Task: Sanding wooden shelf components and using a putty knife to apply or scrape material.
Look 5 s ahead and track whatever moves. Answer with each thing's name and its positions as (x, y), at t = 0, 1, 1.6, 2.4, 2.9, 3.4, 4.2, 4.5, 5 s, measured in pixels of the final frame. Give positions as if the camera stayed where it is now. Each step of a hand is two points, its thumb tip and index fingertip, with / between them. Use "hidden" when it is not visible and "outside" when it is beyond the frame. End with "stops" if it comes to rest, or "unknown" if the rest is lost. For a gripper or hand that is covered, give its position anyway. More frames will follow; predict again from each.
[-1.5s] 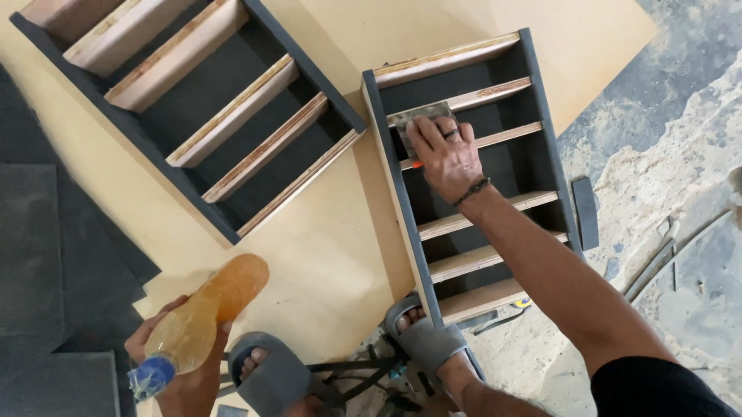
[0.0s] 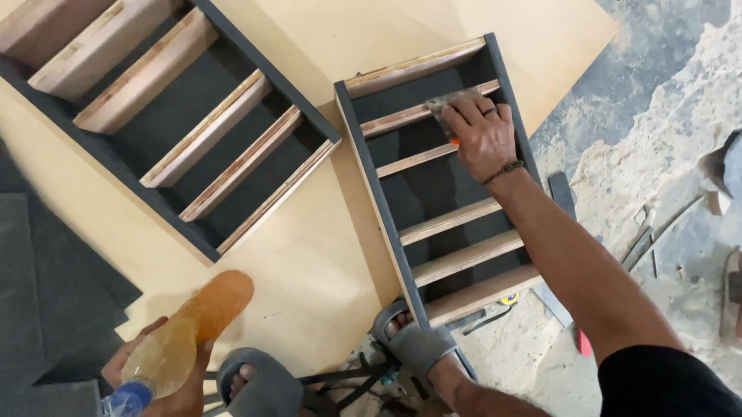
plastic bottle of amber glue with blue cap: (183, 336) (185, 339) (186, 340) (180, 342) (181, 343) (176, 332) (267, 311) outside outside
metal putty knife with orange grip: (460, 115) (427, 176) (426, 173) (419, 173) (430, 176) (473, 156) (400, 272) (365, 297) (345, 314)
left hand: (189, 314)/(159, 311) (201, 327)/(135, 324) (206, 330)/(137, 326) (204, 333)/(133, 328) (202, 330)/(142, 323) (213, 322)/(150, 317) (285, 343)/(260, 292) (278, 362)/(252, 332) (269, 371)/(247, 337)
right hand: (461, 124)/(446, 113) (426, 191)/(411, 177) (425, 192)/(408, 173) (420, 193)/(401, 174) (428, 193)/(413, 179) (471, 179)/(454, 158) (401, 279)/(390, 262) (371, 304)/(351, 286) (352, 317)/(323, 298)

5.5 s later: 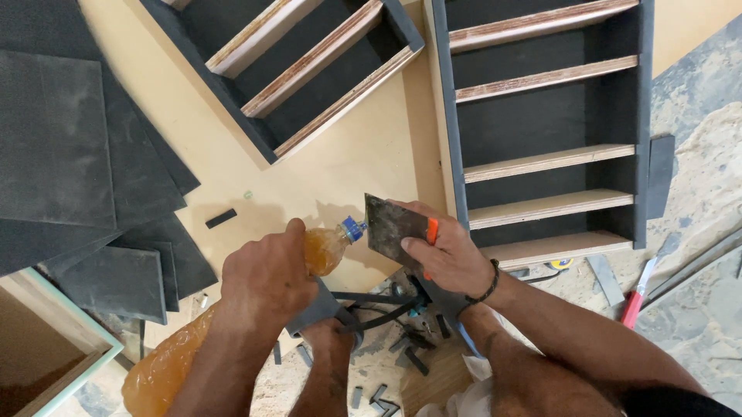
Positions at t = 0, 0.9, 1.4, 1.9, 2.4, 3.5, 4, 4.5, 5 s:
plastic bottle of amber glue with blue cap: (234, 321) (261, 227) (261, 222) (260, 220) (262, 223) (267, 224) (271, 224) (260, 228) (268, 234)
metal putty knife with orange grip: (400, 234) (621, 136) (605, 90) (602, 92) (601, 91) (607, 179) (601, 179) (603, 272) (605, 230)
left hand: (312, 278)/(299, 244) (281, 247)/(243, 201) (280, 236)/(249, 213) (279, 230)/(252, 212) (282, 217)/(249, 201) (294, 232)/(252, 208) (296, 233)/(257, 214) (283, 233)/(228, 219) (289, 234)/(239, 222)
right hand: (410, 238)/(387, 208) (610, 154)/(625, 131) (596, 101)/(592, 85) (588, 107)/(589, 92) (596, 109)/(586, 84) (597, 188)/(591, 175) (592, 195)/(588, 176) (585, 276)/(591, 263) (585, 234)/(591, 223)

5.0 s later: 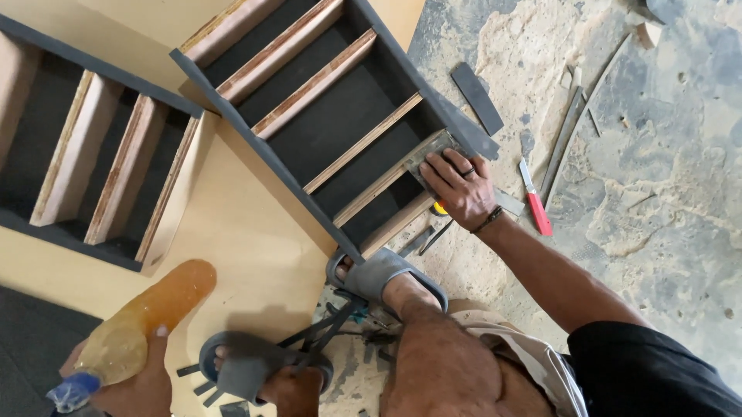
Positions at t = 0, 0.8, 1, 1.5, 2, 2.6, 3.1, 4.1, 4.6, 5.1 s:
plastic bottle of amber glue with blue cap: (134, 331) (135, 333) (135, 334) (131, 328) (141, 331) (142, 337) (142, 335) (142, 326) (196, 317) outside
metal putty knife with orange grip: (437, 164) (468, 204) (462, 198) (473, 222) (402, 260) (402, 258) (416, 241) (405, 251) (420, 249) (350, 304)
left hand: (162, 320)/(90, 338) (165, 321)/(93, 341) (163, 321)/(90, 340) (160, 321)/(88, 340) (163, 326)/(92, 348) (166, 327)/(96, 350) (168, 326)/(97, 347) (168, 322)/(98, 340) (225, 331)/(178, 296) (254, 365)/(238, 346)
right hand: (428, 175)/(422, 165) (457, 217)/(452, 205) (457, 211)/(448, 200) (467, 236)/(456, 223) (402, 279)/(387, 264) (399, 273)/(385, 264) (418, 257)/(397, 249) (417, 268)/(390, 258) (439, 261)/(409, 246) (353, 304)/(338, 295)

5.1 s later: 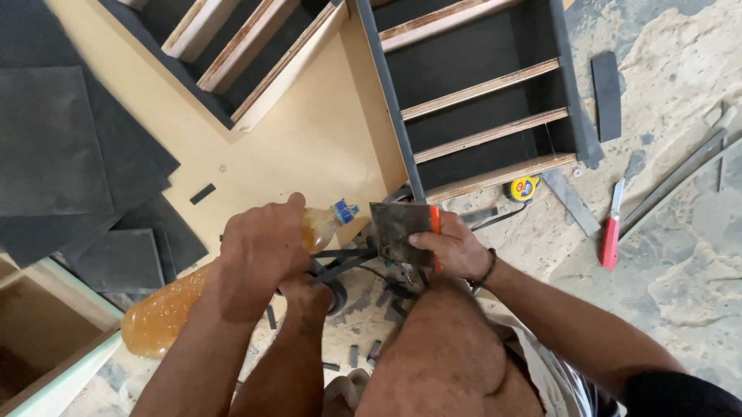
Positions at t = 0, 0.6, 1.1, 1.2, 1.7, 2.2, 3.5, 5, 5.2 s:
plastic bottle of amber glue with blue cap: (232, 278) (217, 293) (224, 290) (224, 289) (267, 189) (268, 180) stops
metal putty knife with orange grip: (406, 233) (388, 237) (396, 210) (400, 203) (551, 188) (468, 217) (451, 172) (442, 124) (443, 124)
left hand: (305, 245)/(297, 224) (299, 242)/(286, 229) (299, 247)/(291, 227) (301, 246)/(292, 225) (286, 212)/(267, 167) (292, 192)/(237, 158) (285, 191)/(233, 160) stops
right hand: (409, 234)/(397, 221) (391, 238)/(380, 229) (400, 219)/(387, 200) (401, 213)/(389, 189) (537, 211)/(552, 165) (462, 231)/(445, 217) (453, 192)/(426, 175) (441, 144)/(416, 130) (447, 147)/(420, 131)

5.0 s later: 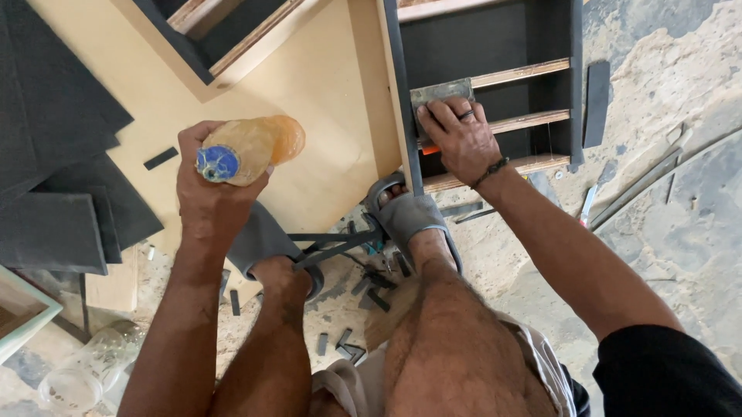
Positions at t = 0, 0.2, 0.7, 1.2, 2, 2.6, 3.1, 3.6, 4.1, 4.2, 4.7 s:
metal putty knife with orange grip: (445, 111) (446, 111) (454, 57) (455, 47) (507, 105) (494, 144) (502, 123) (504, 152) (505, 152) (497, 138) (503, 153)
right hand: (441, 132)/(418, 114) (447, 136)/(421, 115) (443, 79)/(426, 53) (460, 77)/(436, 42) (506, 128)/(486, 100) (498, 165)/(471, 145) (503, 142)/(485, 124) (506, 178)/(484, 151) (495, 167)/(485, 148) (487, 150)/(482, 132) (495, 178)/(490, 150)

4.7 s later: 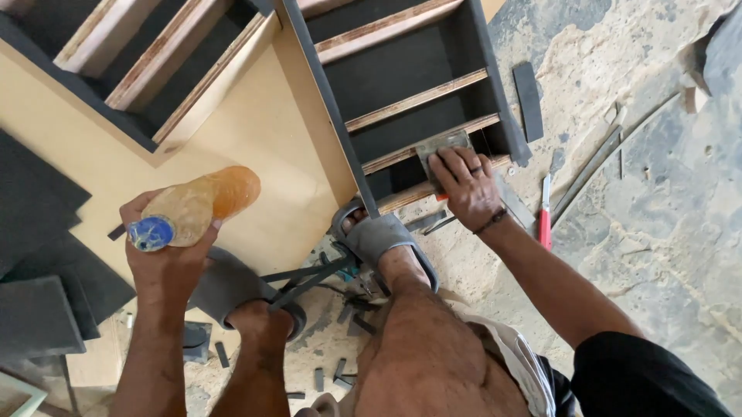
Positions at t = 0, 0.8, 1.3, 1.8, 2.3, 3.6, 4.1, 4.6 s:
plastic bottle of amber glue with blue cap: (195, 206) (255, 226) (157, 342) (142, 361) (152, 351) (199, 221) (206, 229) (203, 223)
metal putty knife with orange grip: (448, 161) (466, 196) (361, 238) (346, 245) (356, 217) outside outside outside
left hand: (223, 220)/(158, 192) (285, 249)/(244, 171) (252, 281)/(245, 247) (245, 292)/(235, 261) (252, 283)/(240, 252) (232, 235)/(172, 209) (234, 244)/(184, 218) (234, 237)/(174, 214)
right hand: (446, 185)/(433, 160) (466, 204)/(461, 183) (376, 245)/(366, 238) (362, 249)/(351, 248) (364, 227)/(351, 218) outside outside outside

